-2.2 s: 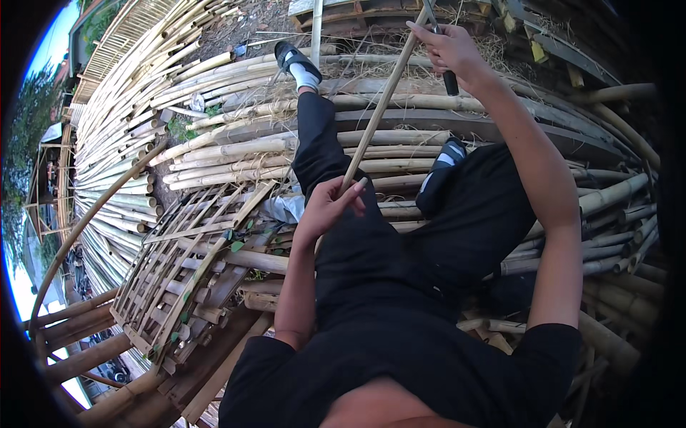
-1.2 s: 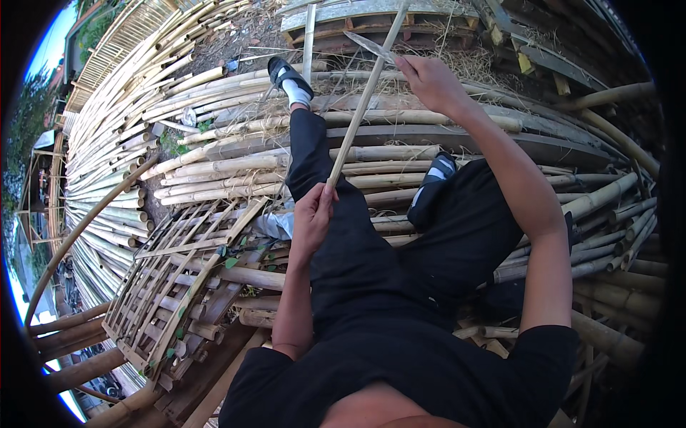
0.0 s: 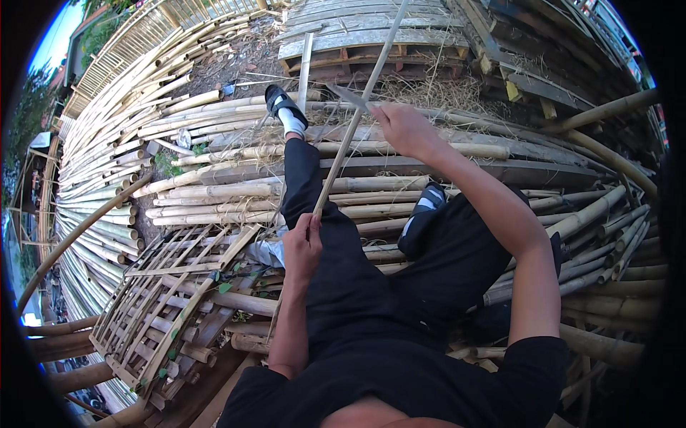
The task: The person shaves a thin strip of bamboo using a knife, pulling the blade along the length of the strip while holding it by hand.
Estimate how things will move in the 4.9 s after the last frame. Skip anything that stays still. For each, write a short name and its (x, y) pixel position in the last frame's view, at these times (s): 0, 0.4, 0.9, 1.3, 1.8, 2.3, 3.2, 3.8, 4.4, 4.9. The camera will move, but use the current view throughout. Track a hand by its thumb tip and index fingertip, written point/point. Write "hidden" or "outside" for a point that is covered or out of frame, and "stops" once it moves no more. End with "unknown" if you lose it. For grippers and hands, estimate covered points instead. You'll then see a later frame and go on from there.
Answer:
thin bamboo strip: (337, 164) (331, 173) (327, 178) (331, 174) (334, 183) (332, 181) (330, 179) (334, 173) (331, 174) (327, 185)
knife with black handle: (370, 107) (365, 137) (368, 127) (375, 112) (381, 124) (384, 115) (377, 133) (390, 110) (373, 147) (366, 155)
left hand: (317, 217)/(316, 221) (313, 219)/(311, 224) (311, 220)/(309, 224) (311, 223)/(310, 226) (308, 229)/(306, 233) (310, 218)/(307, 221) (308, 215)/(306, 218) (314, 211)/(312, 215) stops
right hand: (373, 112)/(383, 125) (366, 134)/(380, 144) (374, 122)/(385, 134) (378, 120)/(388, 133) (385, 120)/(394, 134) (386, 116)/(396, 130) (381, 131)/(390, 142) (385, 124)/(394, 137) (376, 141)/(385, 151) (371, 151)/(380, 162)

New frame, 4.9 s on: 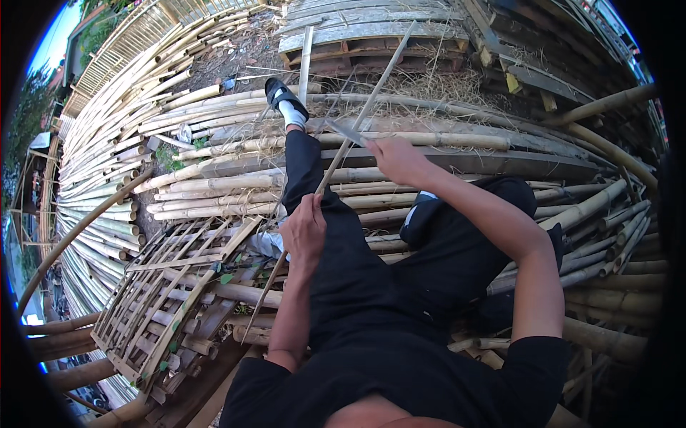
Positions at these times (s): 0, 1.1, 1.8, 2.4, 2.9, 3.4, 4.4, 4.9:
thin bamboo strip: (329, 173) (296, 131) (398, 87) (382, 89) (365, 88) (365, 95) (364, 108) (362, 113)
knife with black handle: (368, 143) (373, 118) (456, 48) (422, 65) (383, 96) stops
left hand: (318, 197)/(315, 203) (300, 133)/(287, 131) (380, 138)/(365, 118) (369, 154)/(370, 162) (350, 153)/(356, 164) (342, 166)/(348, 186) (370, 198)/(347, 192) (366, 202)/(345, 197)
right hand: (372, 139)/(382, 151) (365, 125)/(368, 117) (443, 29)/(421, 34) (402, 57)/(407, 75) (386, 98)/(394, 111) (388, 93)/(397, 107) (385, 105)/(393, 118) (384, 108)/(394, 120)

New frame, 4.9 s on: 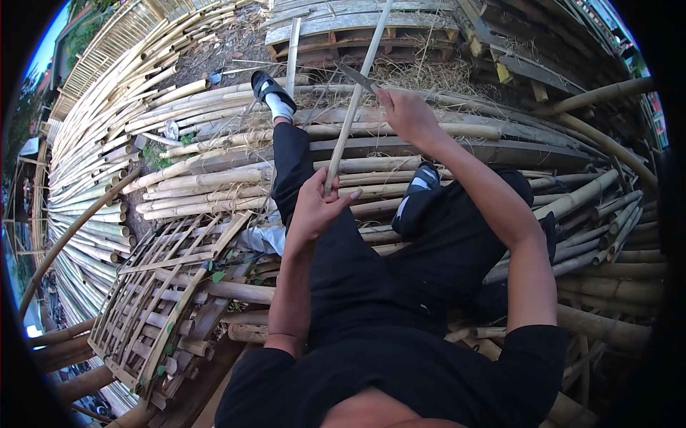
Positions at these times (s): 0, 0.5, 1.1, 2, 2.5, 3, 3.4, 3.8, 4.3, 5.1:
thin bamboo strip: (354, 104) (350, 106) (350, 107) (349, 76) (394, 76) (292, 119) (408, 22) (416, 31) (385, 78) (348, 79)
knife with black handle: (376, 89) (371, 104) (360, 126) (368, 128) (377, 103) (356, 96) (413, 27) (473, 35) (421, 69) (365, 120)
left hand: (358, 194)/(337, 189) (354, 197)/(334, 192) (353, 197)/(338, 187) (333, 174)/(328, 181) (339, 187)/(340, 195) (277, 130)/(273, 121) (348, 132)/(347, 116) (332, 118)/(306, 83) (330, 164)/(334, 182) (322, 155)/(333, 161)
right hand: (376, 98)/(385, 112) (370, 105)/(381, 117) (361, 125)/(373, 135) (349, 131)/(363, 135) (363, 103)/(372, 102) (353, 106)/(356, 93) (399, 40)/(404, 41) (468, 19)/(446, 16) (411, 47)/(399, 62) (355, 127)/(371, 126)

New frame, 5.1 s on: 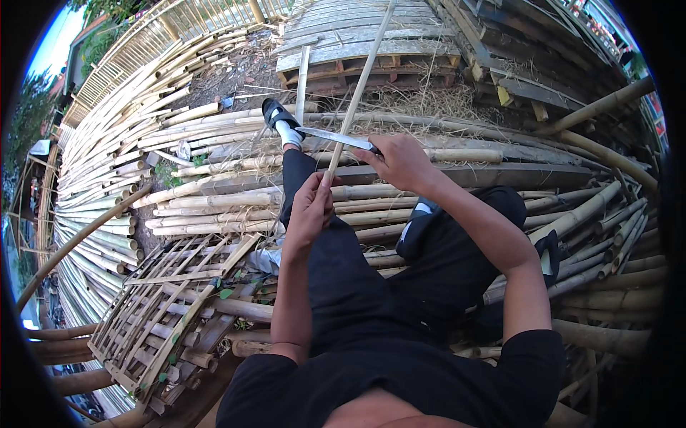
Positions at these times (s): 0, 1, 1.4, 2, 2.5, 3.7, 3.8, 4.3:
thin bamboo strip: (353, 107) (351, 131) (360, 122) (350, 122) (388, 143) (353, 116) (352, 114) (336, 120)
knife with black handle: (369, 146) (444, 68) (370, 166) (398, 111) (427, 99) (359, 178) (360, 180) (433, 86)
left hand: (329, 179)/(339, 185) (316, 212)/(322, 222) (334, 190)/(340, 201) (323, 195)/(330, 203) (373, 194)/(375, 190) (353, 188)/(343, 189) (354, 189)/(340, 191) (339, 208)/(324, 213)
right hand: (359, 153)/(375, 151) (439, 77)/(441, 96) (361, 169)/(374, 171) (398, 115)/(409, 136) (402, 96)/(399, 108) (354, 184)/(365, 184) (354, 184)/(365, 182) (426, 83)/(431, 101)

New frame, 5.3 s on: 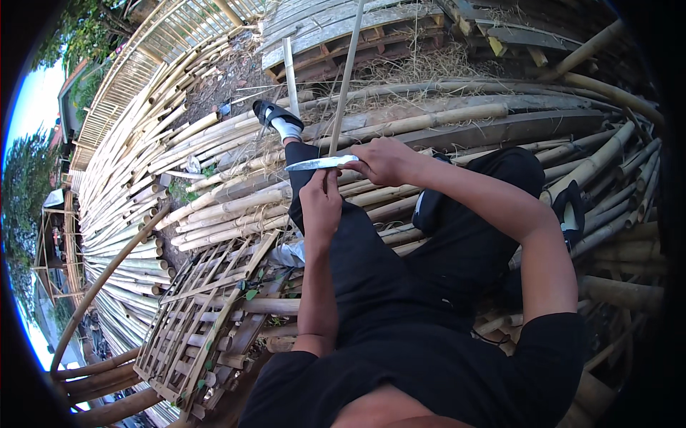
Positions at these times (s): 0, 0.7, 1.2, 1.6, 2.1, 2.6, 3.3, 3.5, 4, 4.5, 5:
thin bamboo strip: (342, 102) (334, 107) (330, 113) (336, 113) (365, 117) (344, 105) (334, 102) (335, 101) (311, 127) (329, 108) (315, 122)
knife with black handle: (355, 159) (358, 152) (410, 66) (400, 88) (392, 95) (361, 139) (355, 161) (356, 153) (378, 75) (354, 154) (368, 105)
left hand: (332, 169)/(335, 167) (328, 190)/(332, 184) (322, 211)/(328, 203) (329, 205)/(337, 195) (350, 191)/(354, 184) (338, 171)/(345, 171) (333, 173)/(336, 171) (332, 171)/(334, 169) (319, 206)/(323, 197) (325, 189)/(328, 174) (309, 208)/(316, 193)
right hand: (347, 165)/(361, 163) (348, 157)/(365, 160) (403, 64)/(419, 82) (380, 73)/(389, 97) (365, 96)/(376, 103) (349, 144)/(363, 143) (347, 167)/(362, 164) (349, 161)/(364, 153) (378, 81)/(390, 94) (349, 162)/(362, 159) (365, 108)/(379, 118)

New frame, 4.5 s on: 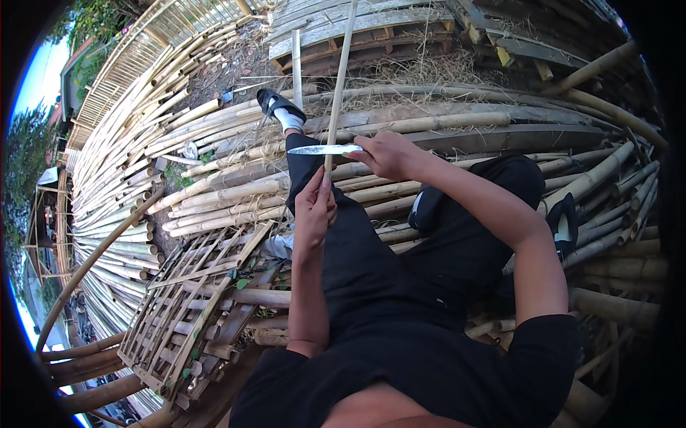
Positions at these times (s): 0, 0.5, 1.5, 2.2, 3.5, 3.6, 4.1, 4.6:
thin bamboo strip: (337, 102) (322, 114) (319, 119) (372, 123) (342, 95) (340, 93) (334, 113) (347, 97)
knife with black handle: (358, 150) (375, 102) (427, 42) (395, 104) (362, 147) (362, 144) (393, 99) (362, 152)
left hand: (327, 182)/(330, 167) (310, 200)/(317, 186) (298, 223)/(307, 211) (356, 182)/(365, 179) (335, 155)/(340, 168) (333, 151)/(339, 164) (326, 184)/(335, 181) (339, 165)/(341, 153)
right hand: (353, 157)/(365, 155) (373, 105)/(385, 116) (421, 44)/(423, 66) (370, 100)/(372, 114) (367, 153)/(372, 149) (364, 147)/(371, 141) (388, 107)/(399, 117) (365, 157)/(373, 157)

